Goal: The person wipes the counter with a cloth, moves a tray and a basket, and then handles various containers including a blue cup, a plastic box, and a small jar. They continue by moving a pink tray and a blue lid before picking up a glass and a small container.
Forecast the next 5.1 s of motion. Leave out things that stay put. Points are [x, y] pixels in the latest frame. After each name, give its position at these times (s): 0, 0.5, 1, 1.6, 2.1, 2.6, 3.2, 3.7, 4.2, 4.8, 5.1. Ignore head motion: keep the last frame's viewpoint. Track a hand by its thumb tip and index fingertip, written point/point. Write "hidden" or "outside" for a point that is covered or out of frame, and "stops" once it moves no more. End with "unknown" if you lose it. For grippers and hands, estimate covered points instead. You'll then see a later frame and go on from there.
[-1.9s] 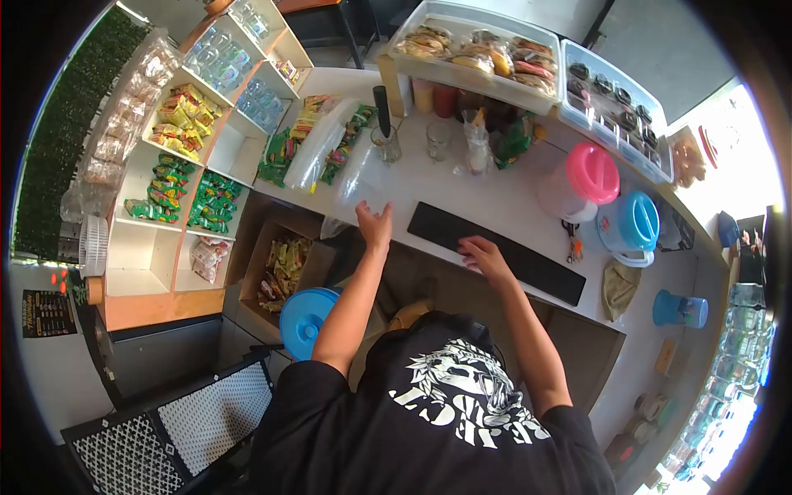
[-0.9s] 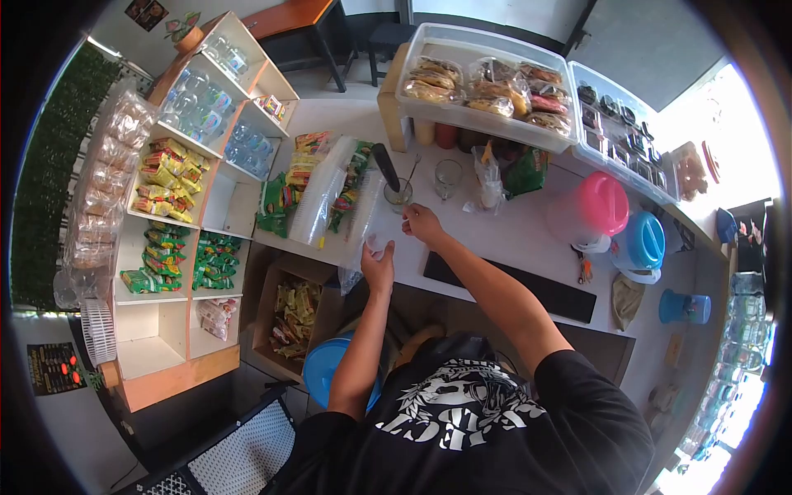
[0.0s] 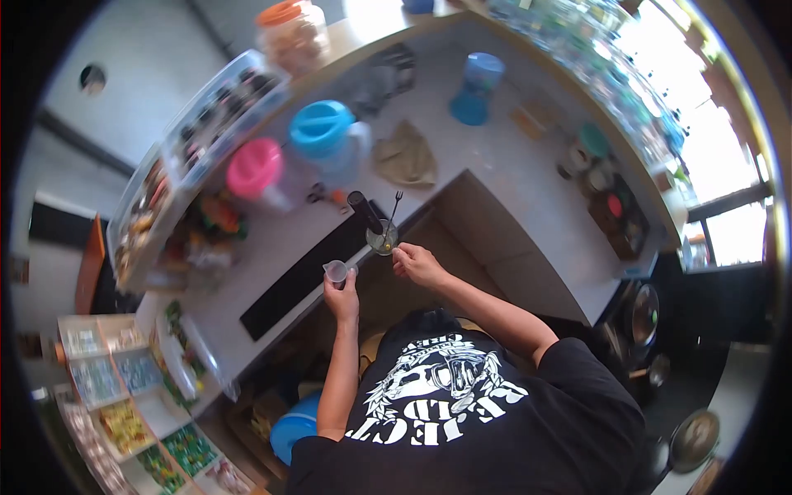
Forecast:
glass mug with black muddler and bar spoon: [382, 236] [530, 180] [555, 157] [562, 144] [550, 138] stops
small clear measuring cup: [335, 272] [484, 196] [523, 154] [533, 137] [563, 163] [599, 192] hidden hidden hidden hidden hidden
cup wrapped in clear plastic bag: [208, 260] [208, 260] [208, 260] [208, 260] [208, 260] [208, 260] [208, 260] [208, 260] [208, 260] [199, 255] [220, 250]
left hand: [359, 264]/[348, 260] [494, 204]/[485, 196] [529, 160]/[521, 150] [539, 145]/[532, 135] [560, 171]/[560, 160] [564, 187]/[563, 180] [448, 222]/[441, 217] [351, 314]/[346, 312] [239, 299]/[235, 300] [206, 283]/[213, 282] [221, 291]/[225, 291]
right hand: [403, 245]/[404, 258] [536, 191]/[528, 200] [559, 161]/[552, 166] [563, 144]/[555, 148] [561, 158]/[573, 156] [593, 185]/[601, 190] [524, 219]/[527, 214] [442, 265]/[440, 264] [280, 273]/[279, 259] [213, 263]/[212, 249] [234, 261]/[235, 248]

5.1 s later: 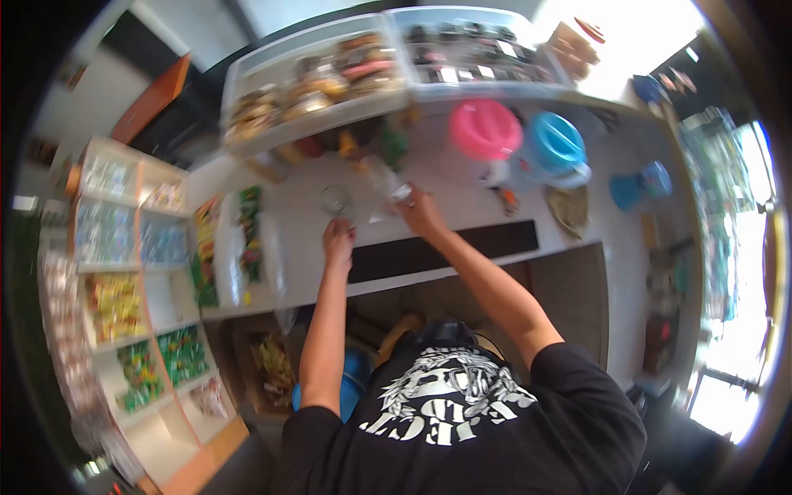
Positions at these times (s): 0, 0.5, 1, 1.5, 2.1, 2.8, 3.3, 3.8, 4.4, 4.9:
empty clear glass mug: [335, 200] [489, 263] [608, 291] [633, 277] [647, 265] stops
cup wrapped in clear plastic bag: [387, 182] [564, 277] [652, 340] [661, 326] [661, 317] stops
left hand: [344, 219]/[348, 222] [489, 278]/[489, 286] [602, 297]/[600, 305] [630, 283]/[627, 288] [647, 269]/[644, 273] [638, 295]/[632, 288] [603, 396]/[598, 393] [558, 464]/[554, 462] outside outside
right hand: [397, 204]/[402, 190] [566, 285]/[570, 281] [647, 342]/[649, 342] [655, 330]/[657, 333] [658, 320]/[663, 326] [647, 343]/[650, 358] [582, 436]/[579, 446] [506, 481]/[500, 482] outside outside

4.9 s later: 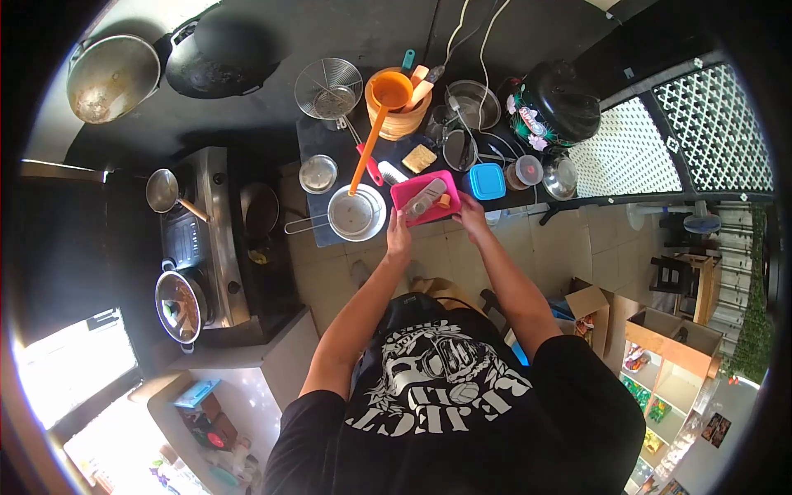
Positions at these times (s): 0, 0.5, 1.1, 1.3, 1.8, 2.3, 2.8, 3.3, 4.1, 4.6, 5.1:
pink tray with grater: [426, 198] [425, 205] [392, 275] [347, 322] [272, 415] [241, 417] [221, 411] stops
left hand: [399, 210]/[394, 206] [401, 222]/[400, 213] [368, 304]/[365, 289] [333, 351]/[328, 336] [281, 433]/[278, 424] [253, 436]/[253, 427] [232, 430]/[232, 421] [248, 427]/[252, 415] [319, 358]/[323, 349] [458, 223]/[455, 217] [492, 186]/[475, 176]
right hand: [457, 199]/[454, 192] [454, 204]/[451, 193] [427, 263]/[420, 249] [381, 300]/[369, 289] [275, 393]/[267, 387] [242, 396]/[237, 392] [222, 388]/[223, 386] [229, 387]/[231, 385] [351, 311]/[348, 308] [501, 200]/[501, 194] [496, 182]/[490, 179]

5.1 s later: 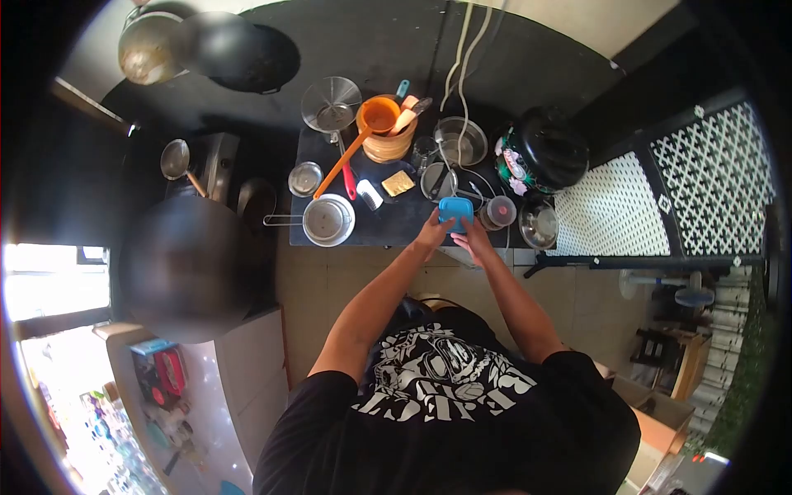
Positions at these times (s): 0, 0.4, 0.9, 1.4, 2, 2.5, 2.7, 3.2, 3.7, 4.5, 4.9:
square box with blue lid: [455, 215] [429, 239] [276, 348] [241, 449] [221, 463] [220, 478] [215, 483] [210, 487] [190, 477] stops
left hand: [455, 218]/[444, 207] [423, 248]/[414, 232] [278, 366]/[265, 353] [243, 463]/[238, 457] [223, 471]/[223, 468] [222, 484]/[225, 478] [217, 487]/[221, 482] [212, 490]/[215, 487] [193, 482]/[196, 479] [238, 447]/[240, 443] [257, 395]/[264, 388]
right hand: [463, 217]/[461, 214] [435, 242]/[434, 238] [283, 346]/[281, 338] [239, 446]/[238, 441] [218, 462]/[218, 458] [221, 476]/[217, 469] [222, 471]/[222, 467] [228, 463]/[230, 461] [223, 449]/[224, 446] [242, 433]/[246, 429] [284, 375]/[286, 373]

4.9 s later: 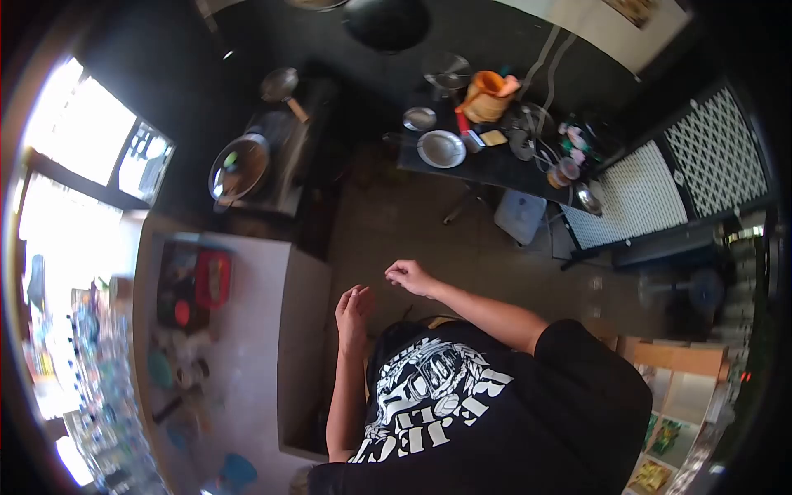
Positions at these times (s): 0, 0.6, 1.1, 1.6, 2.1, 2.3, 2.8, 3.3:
small round jar with clear lid: [563, 172] [563, 172] [563, 172] [564, 173] [562, 179] [548, 180] [431, 216] [306, 343]
left hand: [354, 292]/[360, 287] [479, 194]/[480, 199] [553, 152]/[545, 163] [564, 151]/[558, 165] [558, 162]/[552, 170] [546, 166]/[537, 172] [423, 218]/[417, 216] [301, 361]/[299, 361]
right hand: [388, 275]/[386, 277] [513, 209]/[504, 213] [577, 184]/[567, 190] [580, 169]/[568, 178] [572, 170]/[561, 179] [560, 169]/[548, 177] [436, 199]/[425, 209] [292, 336]/[295, 338]

